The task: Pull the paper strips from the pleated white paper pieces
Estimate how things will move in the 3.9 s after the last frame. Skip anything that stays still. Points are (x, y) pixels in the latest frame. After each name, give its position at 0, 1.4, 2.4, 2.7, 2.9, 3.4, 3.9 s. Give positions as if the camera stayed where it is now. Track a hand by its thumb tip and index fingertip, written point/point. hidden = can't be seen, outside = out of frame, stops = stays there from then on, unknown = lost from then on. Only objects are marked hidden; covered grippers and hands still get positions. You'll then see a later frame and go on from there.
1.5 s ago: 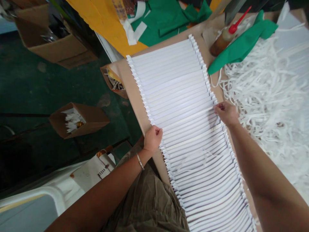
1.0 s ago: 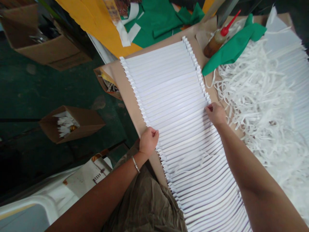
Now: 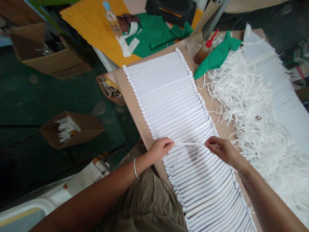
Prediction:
white paper strip: (189, 144) (179, 114) hidden hidden hidden hidden hidden
left hand: (174, 145)/(175, 148) (154, 125)/(153, 129) (153, 125)/(151, 129) (154, 129)/(153, 132) (159, 130)/(158, 133) (163, 135)/(163, 137) (170, 135)/(171, 137)
right hand: (206, 145)/(206, 147) (201, 103)/(203, 104) (211, 102)/(211, 101) (211, 112)/(210, 110) (214, 114)/(214, 114) (213, 110)/(214, 110) (215, 110)/(216, 108)

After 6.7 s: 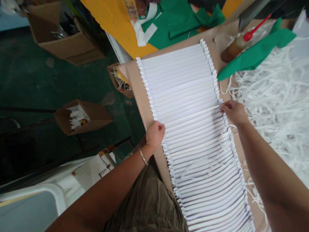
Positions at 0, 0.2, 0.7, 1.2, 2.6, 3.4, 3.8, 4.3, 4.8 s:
white paper strip: hidden hidden hidden (231, 95) (193, 113) (191, 110) (190, 111) hidden hidden
left hand: (162, 126)/(162, 129) (162, 126)/(162, 129) (163, 125)/(161, 127) (164, 128)/(165, 127) (161, 122)/(162, 125) (162, 121)/(161, 124) (162, 121)/(162, 124) (162, 120)/(160, 123) (180, 137)/(184, 135)
right hand: (221, 106)/(222, 108) (220, 106)/(222, 107) (219, 106)/(219, 106) (228, 98)/(227, 97) (222, 105)/(223, 107) (220, 100)/(221, 101) (216, 101)/(217, 101) (223, 103)/(225, 103) (215, 145)/(214, 146)

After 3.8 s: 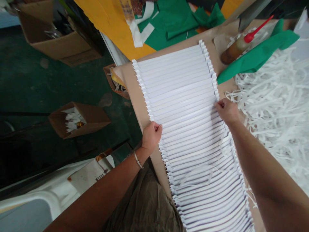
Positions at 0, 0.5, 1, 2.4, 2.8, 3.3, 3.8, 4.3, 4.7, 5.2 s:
white paper strip: hidden hidden (223, 155) (191, 115) (190, 113) (188, 113) (188, 112) (186, 112) hidden hidden
white paper strip: hidden hidden hidden hidden hidden hidden hidden hidden (226, 98) (196, 142)
left hand: (160, 126)/(159, 130) (160, 126)/(158, 129) (178, 146)/(182, 142) (159, 124)/(157, 127) (159, 123)/(158, 127) (159, 122)/(158, 127) (158, 122)/(157, 127) (158, 122)/(156, 125) (153, 122)/(154, 120) (184, 145)/(192, 142)
right hand: (216, 105)/(217, 105) (223, 107)/(225, 107) (216, 153)/(215, 153) (219, 109)/(220, 110) (219, 105)/(220, 106) (217, 102)/(218, 104) (216, 101)/(216, 102) (213, 101)/(214, 102) (225, 96)/(227, 97) (202, 151)/(201, 152)

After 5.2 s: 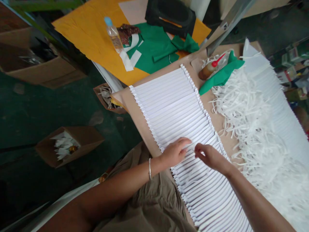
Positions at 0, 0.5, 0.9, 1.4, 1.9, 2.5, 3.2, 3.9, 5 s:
white paper strip: (193, 146) (175, 147) (177, 132) (181, 121) (181, 119) (179, 119) hidden hidden hidden
white paper strip: hidden hidden hidden hidden hidden hidden (213, 102) (186, 140) (170, 146)
left hand: (185, 150)/(190, 147) (161, 148)/(160, 151) (155, 138)/(154, 143) (157, 132)/(156, 135) (157, 132)/(156, 135) (157, 131)/(155, 133) (153, 136)/(152, 134) (185, 141)/(185, 145) (168, 148)/(169, 150)
right hand: (198, 151)/(197, 152) (191, 147)/(191, 148) (197, 128)/(200, 130) (202, 112)/(203, 113) (200, 109)/(201, 110) (199, 107)/(200, 108) (213, 105)/(214, 103) (191, 142)/(187, 137) (171, 147)/(167, 145)

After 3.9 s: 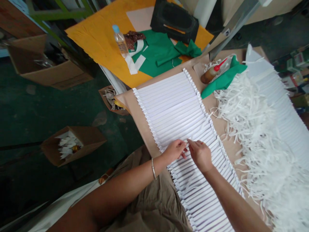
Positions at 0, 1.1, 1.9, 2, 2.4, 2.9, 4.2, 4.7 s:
white paper strip: (187, 143) (170, 148) (179, 124) (179, 122) (182, 118) (181, 118) hidden hidden
white paper strip: hidden hidden hidden hidden hidden hidden (212, 112) (184, 144)
left hand: (186, 143)/(186, 148) (168, 150)/(170, 152) (156, 133)/(155, 137) (156, 132)/(157, 136) (157, 130)/(156, 133) (156, 129)/(156, 132) (156, 134)/(156, 133) (183, 146)/(182, 148)
right hand: (192, 145)/(188, 139) (171, 149)/(168, 147) (199, 118)/(203, 119) (201, 115)/(203, 115) (203, 109)/(204, 110) (203, 108)/(204, 108) (215, 110)/(216, 111) (186, 147)/(182, 143)

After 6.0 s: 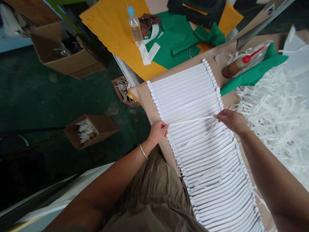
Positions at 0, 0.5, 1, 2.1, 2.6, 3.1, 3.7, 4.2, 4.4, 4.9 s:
white paper strip: (191, 120) (194, 112) (193, 112) hidden hidden hidden hidden hidden hidden hidden
white paper strip: (198, 138) (198, 138) (198, 138) (193, 140) (189, 133) (193, 113) (194, 107) stops
left hand: (169, 126)/(168, 130) (168, 122)/(167, 126) (168, 121)/(167, 125) (188, 147)/(187, 147) (167, 135)/(166, 142) (166, 122)/(167, 125) (166, 118)/(166, 121) (166, 118)/(166, 119) stops
right hand: (215, 116)/(219, 119) (218, 105)/(219, 105) (218, 102)/(218, 103) (196, 144)/(191, 138) (212, 133)/(210, 134) (220, 106)/(223, 107) (220, 99)/(221, 100) (218, 98)/(219, 98) stops

